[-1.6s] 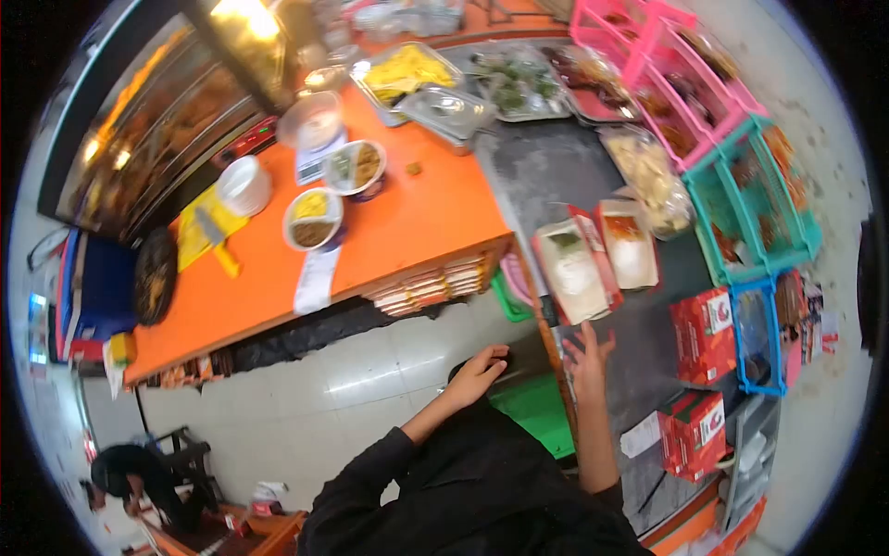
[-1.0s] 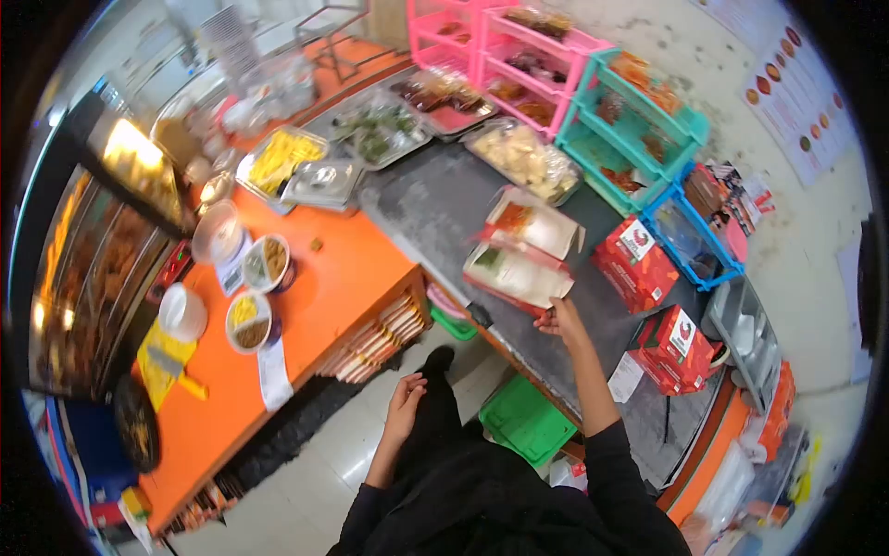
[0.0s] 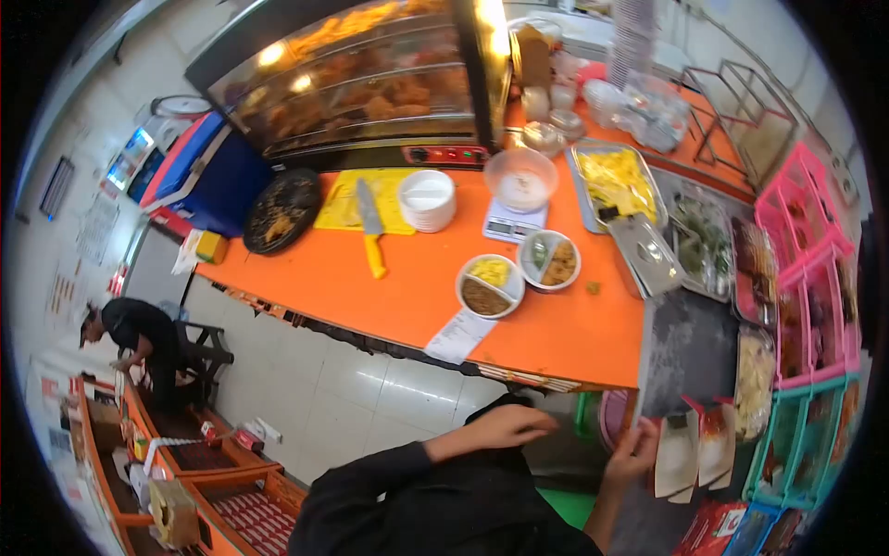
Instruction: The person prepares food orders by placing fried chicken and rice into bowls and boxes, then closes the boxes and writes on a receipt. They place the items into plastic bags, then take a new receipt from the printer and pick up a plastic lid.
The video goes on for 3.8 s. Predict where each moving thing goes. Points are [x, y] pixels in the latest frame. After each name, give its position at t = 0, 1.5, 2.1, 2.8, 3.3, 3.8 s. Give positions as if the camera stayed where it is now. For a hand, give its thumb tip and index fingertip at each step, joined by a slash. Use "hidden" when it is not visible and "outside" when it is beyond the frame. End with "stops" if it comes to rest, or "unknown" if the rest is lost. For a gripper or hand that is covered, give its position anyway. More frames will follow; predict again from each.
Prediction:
sliding glass warmer door: [313, 90] [313, 90] [310, 95] [307, 95] [337, 85] [328, 90]
left hand: [541, 435]/[552, 426] [300, 254]/[301, 245] [226, 237]/[223, 230] [224, 266]/[216, 274] [223, 265]/[217, 273] [216, 254]/[217, 262]
right hand: [637, 430]/[641, 420] [336, 215]/[334, 209] [228, 124]/[232, 115] [243, 120]/[243, 112] [265, 123]/[268, 114] [296, 113]/[304, 110]

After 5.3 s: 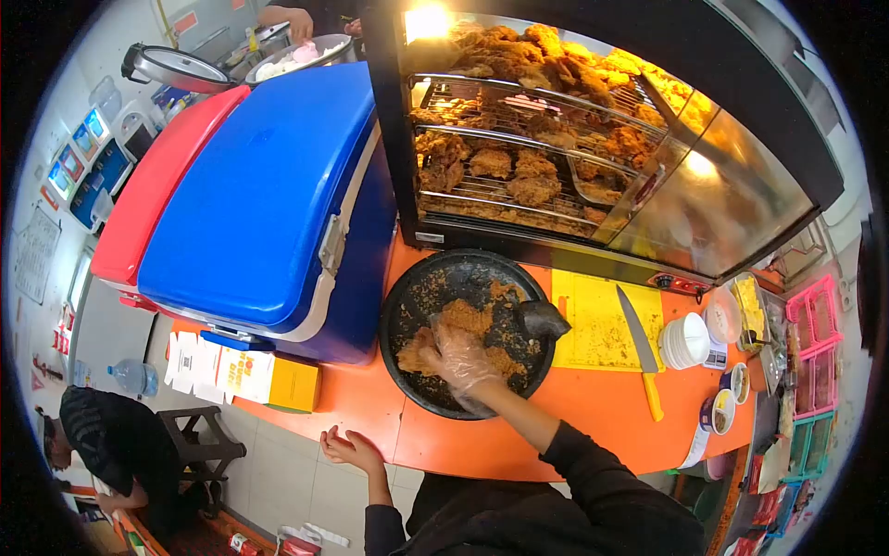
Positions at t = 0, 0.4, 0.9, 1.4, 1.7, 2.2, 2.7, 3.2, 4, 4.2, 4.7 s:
fried chicken piece: [465, 318] [462, 318] [462, 318] [462, 318] [462, 318] [462, 318] [462, 318] [462, 318] [492, 297] [592, 317] [772, 470]
black stone pestle: [543, 320] [530, 312] [458, 293] [445, 279] [433, 288] [411, 351] [425, 339] [522, 317] hidden hidden hidden
left hand: [347, 432]/[336, 428] [344, 435]/[330, 432] [389, 510]/[376, 507] [414, 514]/[411, 509] [412, 511]/[411, 506] [408, 505]/[408, 501] [408, 505]/[410, 502] [398, 495]/[398, 491] [400, 402]/[394, 395] [513, 335]/[504, 321] [686, 407]/[681, 399]
right hand: [432, 350]/[438, 325] [532, 335]/[531, 303] [454, 324]/[473, 290] [437, 289]/[461, 268] [419, 304]/[445, 276] [408, 356]/[420, 319] [420, 363]/[414, 335] [518, 308]/[530, 303] [501, 295]/[490, 272] [626, 320]/[615, 288] [779, 475]/[780, 464]

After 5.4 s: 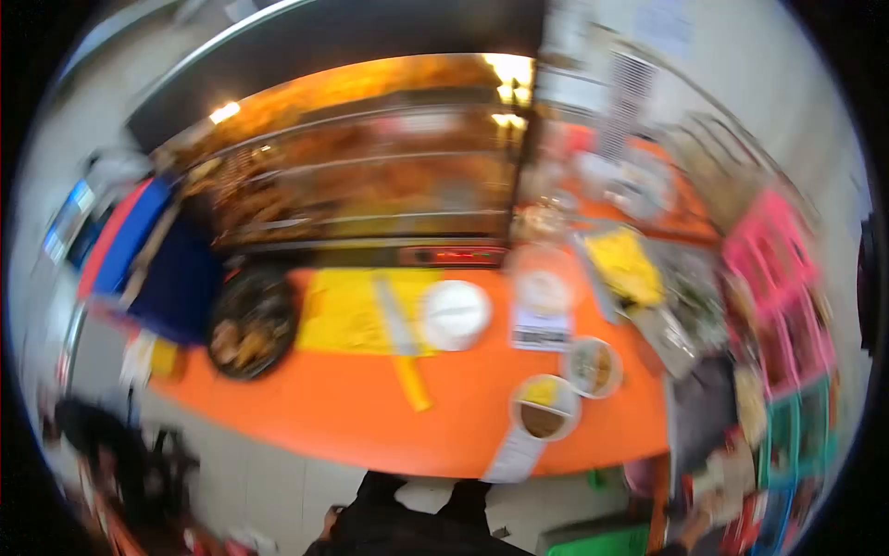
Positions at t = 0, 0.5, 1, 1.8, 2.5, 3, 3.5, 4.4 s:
fried chicken piece: [226, 341] [226, 341] [227, 326] [308, 397] [627, 505] [742, 498] hidden hidden
sliding glass warmer door: [310, 167] [310, 167] [310, 167] [299, 170] hidden hidden hidden [228, 181]
left hand: [347, 502]/[346, 498] [284, 495]/[286, 492] [224, 469]/[224, 465] [263, 206]/[267, 191] unknown
right hand: [711, 484]/[721, 475] [218, 369]/[206, 343] [213, 327]/[215, 319] [312, 391]/[307, 367] unknown

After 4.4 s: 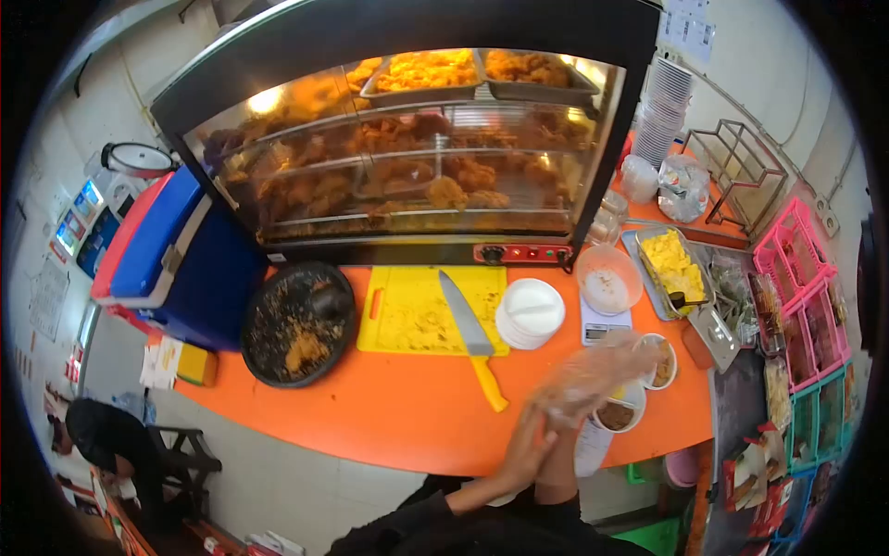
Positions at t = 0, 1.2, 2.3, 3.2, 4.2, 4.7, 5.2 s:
red meal box with rice and red sauce: [768, 456] [768, 456] [768, 455] [759, 499] stops
fried chicken piece: hidden hidden [768, 472] [754, 519] hidden hidden hidden
left hand: [556, 436]/[548, 398] [496, 393]/[503, 362] [756, 409]/[748, 389] [764, 469]/[770, 461] [749, 484]/[758, 475] [735, 493]/[743, 487] [738, 496]/[760, 486]
right hand: [541, 422]/[550, 404] [497, 413]/[501, 383] [759, 486]/[757, 487] [737, 528]/[736, 529] [745, 527]/[757, 520] [734, 528]/[746, 517] [735, 527]/[749, 512]

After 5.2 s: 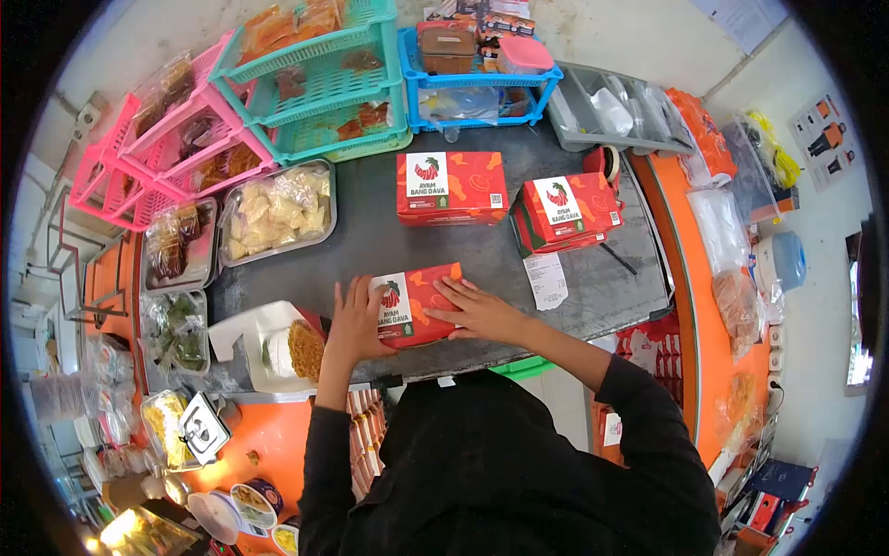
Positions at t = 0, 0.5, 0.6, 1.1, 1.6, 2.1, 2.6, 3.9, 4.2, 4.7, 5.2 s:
red meal box with rice and red sauce: [414, 306] [417, 307] [419, 303] [440, 269] [438, 269] [431, 275] [426, 275] [454, 180] stops
paper bowl with chicken bites and sauce packet: [256, 505] [256, 505] [256, 505] [256, 505] [256, 505] [256, 505] [256, 505] [256, 505] [256, 505] [254, 496] [379, 334]
left hand: [393, 346]/[384, 290] [408, 354]/[421, 321] [419, 353]/[427, 331] [448, 307]/[444, 304] [452, 306]/[445, 305] [441, 313]/[454, 296] [290, 408]/[264, 406] [380, 385]/[347, 388] outside [316, 551]/[319, 541] [309, 544]/[308, 528]
right hand: [451, 336]/[428, 313] [456, 342]/[433, 325] [455, 341]/[434, 321] [629, 200]/[631, 197] [617, 219]/[617, 220] [454, 297]/[482, 276] [439, 297]/[392, 264] [400, 386]/[385, 369] [269, 491]/[269, 482] [264, 486]/[270, 487] [405, 342]/[405, 340]

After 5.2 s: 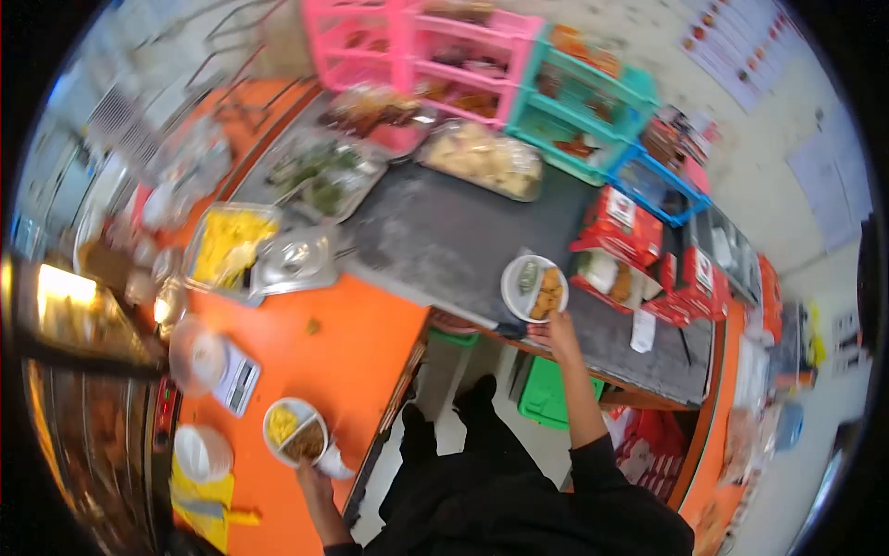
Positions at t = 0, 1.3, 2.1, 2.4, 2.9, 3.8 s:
paper bowl with egg and beef: [296, 431] [497, 226] stops
paper bowl with chicken bites and sauce packet: [535, 289] [548, 266] stops
long white paper receipt: [333, 463] [497, 262] [504, 272] [500, 272] [488, 271] [488, 271]
black pen: [685, 346] [550, 325] [536, 318] [533, 311] [510, 300] [496, 298]
left hand: [302, 449]/[308, 432] [489, 277]/[465, 249] [485, 278]/[483, 256] [491, 278]/[489, 258] [478, 290]/[478, 254] [475, 291]/[476, 254]
right hand: [550, 307]/[543, 308] [524, 317]/[498, 316] [517, 289]/[504, 293] [510, 283]/[505, 279] [494, 275]/[496, 284] [493, 282]/[481, 294]

